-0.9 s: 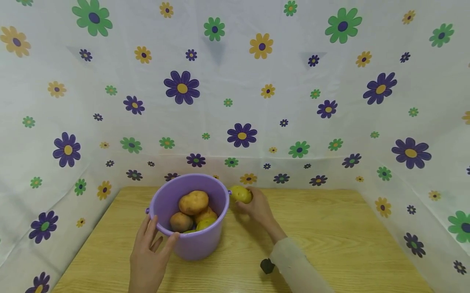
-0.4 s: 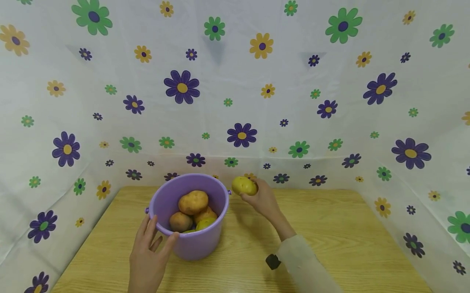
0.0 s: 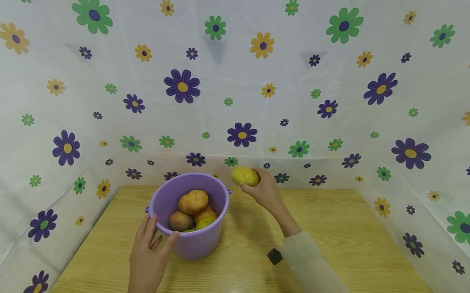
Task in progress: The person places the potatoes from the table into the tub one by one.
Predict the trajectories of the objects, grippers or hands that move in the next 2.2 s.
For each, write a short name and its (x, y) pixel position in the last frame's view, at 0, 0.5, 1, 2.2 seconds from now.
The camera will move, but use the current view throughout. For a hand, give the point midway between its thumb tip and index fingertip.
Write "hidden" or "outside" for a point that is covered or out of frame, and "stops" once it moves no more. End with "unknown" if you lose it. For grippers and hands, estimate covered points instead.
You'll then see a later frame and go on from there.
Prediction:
yellow potato: (245, 177) (247, 163) (247, 162) (211, 188)
right hand: (246, 178) (249, 164) (248, 164) (216, 188)

